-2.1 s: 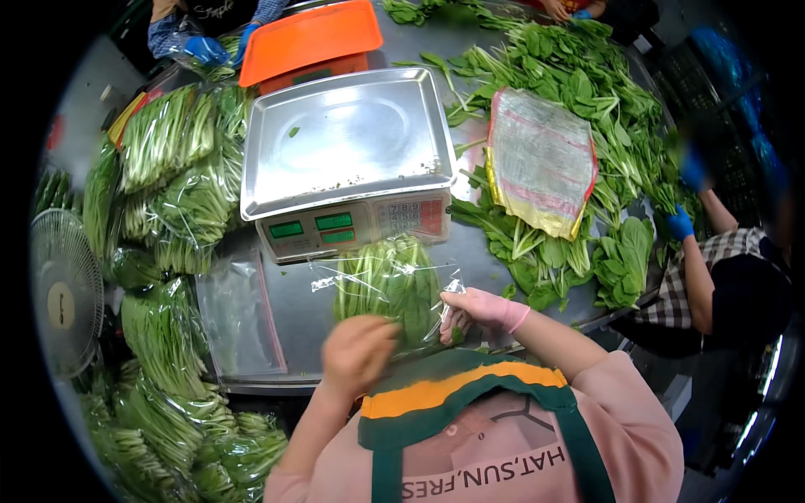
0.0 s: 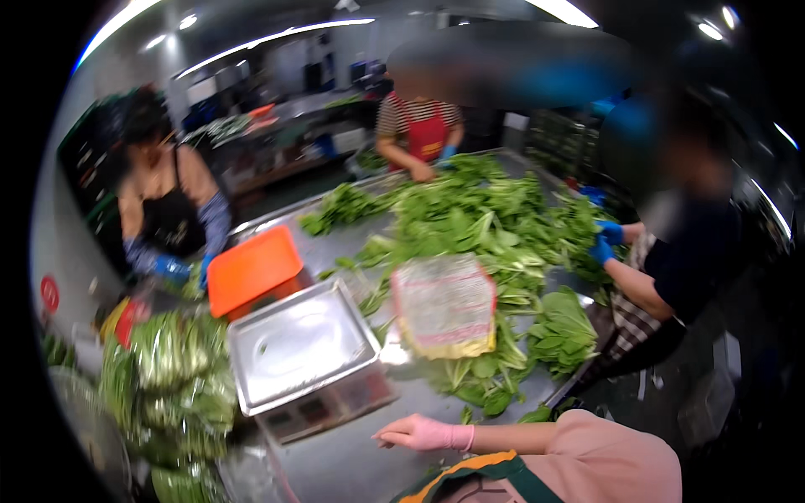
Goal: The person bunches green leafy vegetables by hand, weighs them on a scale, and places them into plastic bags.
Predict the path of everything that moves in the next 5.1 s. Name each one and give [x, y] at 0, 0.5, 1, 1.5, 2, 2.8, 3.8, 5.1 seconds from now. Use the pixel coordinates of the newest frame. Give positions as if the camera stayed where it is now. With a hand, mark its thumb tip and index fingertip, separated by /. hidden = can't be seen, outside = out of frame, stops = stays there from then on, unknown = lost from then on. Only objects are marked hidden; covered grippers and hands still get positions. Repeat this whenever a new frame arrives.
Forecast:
woven sack with red and yellow edges: [444, 306] [445, 307] [430, 291] [352, 476] [375, 444] [363, 448] stops
bunch of leafy greens: hidden hidden hidden hidden hidden [481, 340] [426, 387] [370, 399]
right hand: [383, 440]/[374, 441] [410, 357]/[420, 333] [426, 349]/[420, 339] [462, 401]/[461, 400] [511, 361]/[520, 353] [520, 354]/[517, 369] [444, 425]/[443, 429] [467, 409]/[476, 399]

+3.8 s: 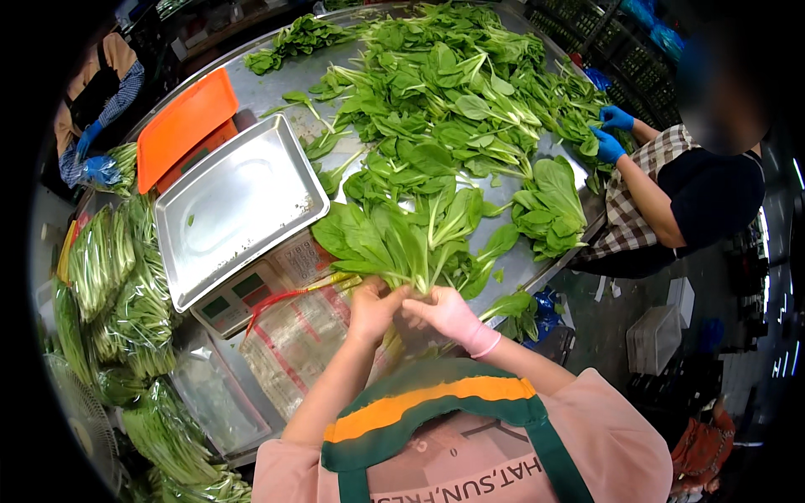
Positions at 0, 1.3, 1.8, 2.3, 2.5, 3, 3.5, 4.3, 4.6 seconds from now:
bunch of leafy greens: [387, 248] [315, 267] [332, 254] [314, 239] [316, 242] [307, 290] [307, 258] [354, 231] [343, 241]
left hand: [405, 289]/[403, 281] [352, 280]/[360, 280] [384, 275]/[391, 268] [374, 256]/[367, 240] [357, 261]/[360, 238] [382, 295]/[382, 279] [359, 280]/[366, 278] [383, 261]/[380, 243] [389, 269]/[384, 257]
right hand: [407, 301]/[405, 305] [435, 280]/[446, 267] [477, 223]/[474, 223] [439, 269]/[435, 268] [448, 285]/[455, 286] [399, 292]/[411, 285] [468, 222]/[465, 232] [398, 285]/[396, 285] [401, 273]/[396, 280]

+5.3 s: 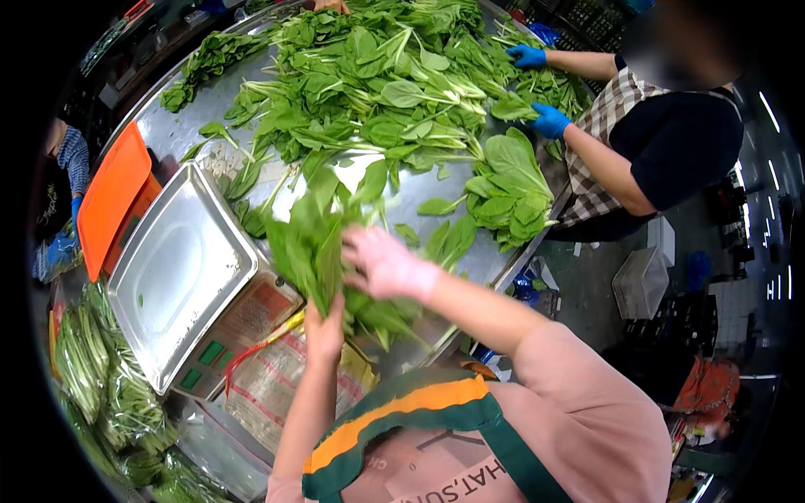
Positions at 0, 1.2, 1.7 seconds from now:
bunch of leafy greens: [308, 249] [234, 321] [288, 284]
left hand: [336, 294]/[328, 279] [276, 325]/[287, 324] [342, 330]/[327, 302]
right hand: [348, 278]/[342, 245] [414, 191]/[411, 200] [408, 228]/[409, 230]

